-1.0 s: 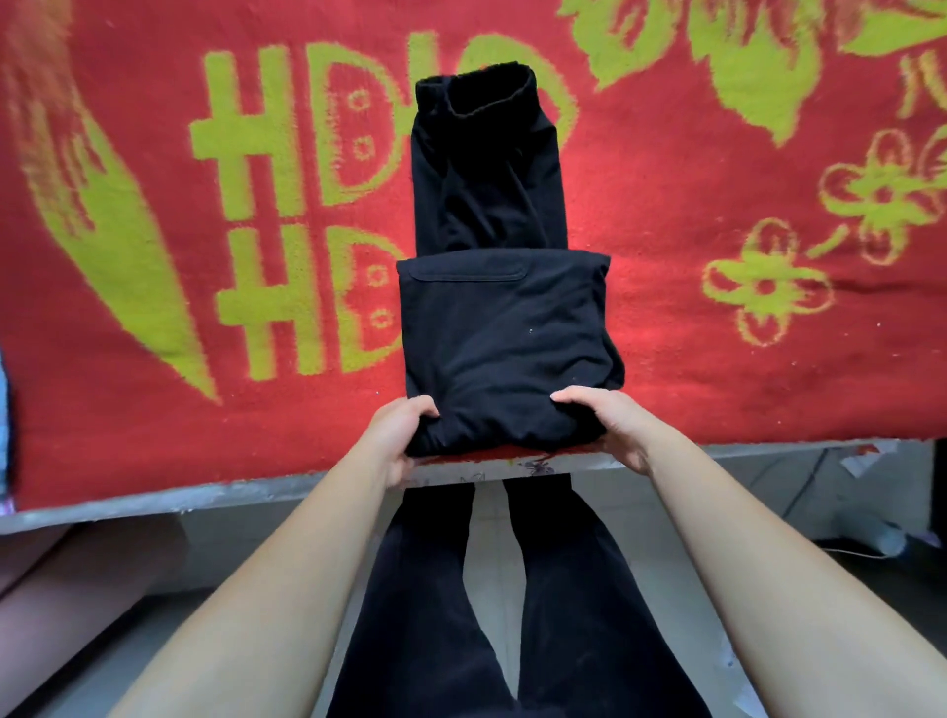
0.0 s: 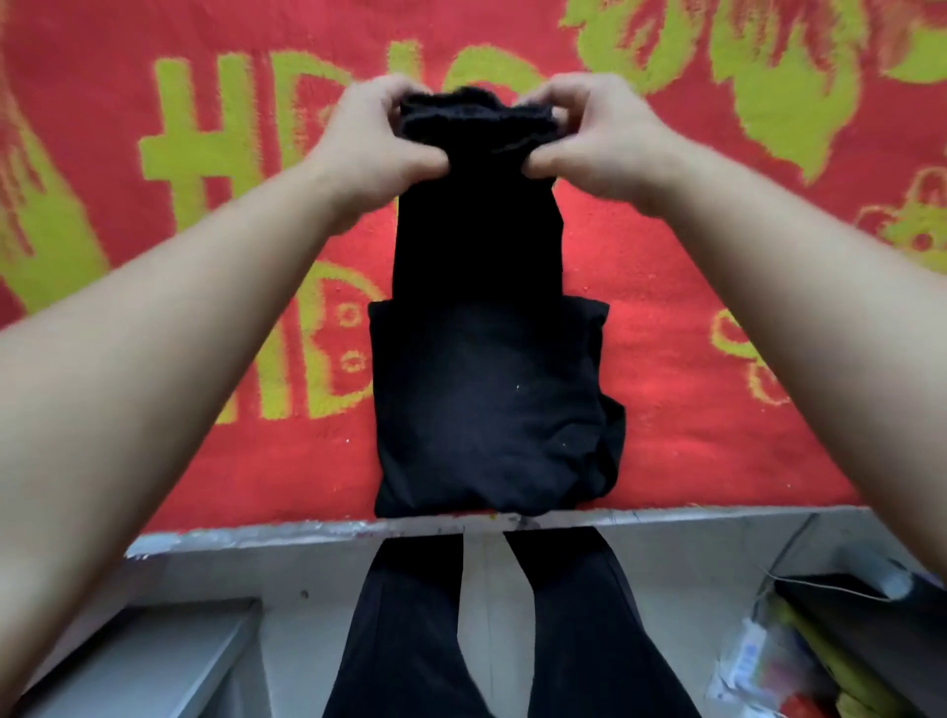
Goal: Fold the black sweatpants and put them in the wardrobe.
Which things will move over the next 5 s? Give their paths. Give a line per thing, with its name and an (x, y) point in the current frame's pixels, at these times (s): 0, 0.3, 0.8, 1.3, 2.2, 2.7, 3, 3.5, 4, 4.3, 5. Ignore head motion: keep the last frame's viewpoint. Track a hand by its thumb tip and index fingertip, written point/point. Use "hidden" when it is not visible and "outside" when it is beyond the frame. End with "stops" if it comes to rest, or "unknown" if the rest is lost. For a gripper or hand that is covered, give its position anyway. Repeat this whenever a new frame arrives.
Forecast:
black sweatpants: (488, 326) (491, 388) (490, 397) (491, 401) (500, 411) (494, 421) (489, 427) hidden hidden hidden hidden
left hand: (436, 167)/(442, 121) (443, 442)/(458, 398) (463, 461)/(461, 437) (455, 486)/(455, 456) (442, 384)/(401, 314) (455, 389)/(456, 315) (431, 381)/(446, 327) unknown
right hand: (535, 169)/(508, 128) (561, 437)/(533, 400) (536, 458)/(519, 436) (549, 482)/(544, 452) (599, 362)/(615, 311) (513, 398)/(512, 323) (525, 384)/(526, 339) unknown

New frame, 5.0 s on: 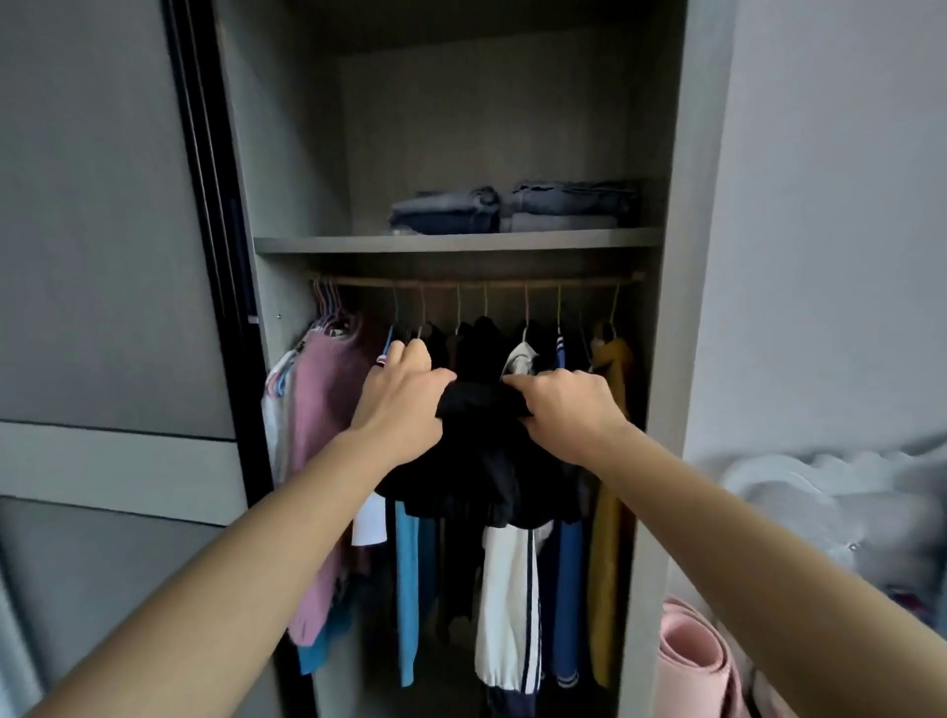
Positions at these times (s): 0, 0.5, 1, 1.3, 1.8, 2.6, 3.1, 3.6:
black sweatpants: (481, 452) (409, 233) (352, 156) (363, 159) (358, 142) (359, 226) stops
left hand: (433, 411)/(453, 370) (355, 181)/(379, 150) (301, 107)/(316, 81) (316, 117)/(327, 97) (334, 139)/(326, 111) (330, 231)/(348, 218) (335, 235)/(348, 214) (335, 238)/(347, 219)
right hand: (517, 405)/(496, 366) (432, 186)/(437, 168) (368, 104)/(360, 86) (364, 109)/(363, 96) (364, 104)/(361, 93) (370, 221)/(371, 215) (360, 232)/(368, 230) (373, 236)/(366, 226)

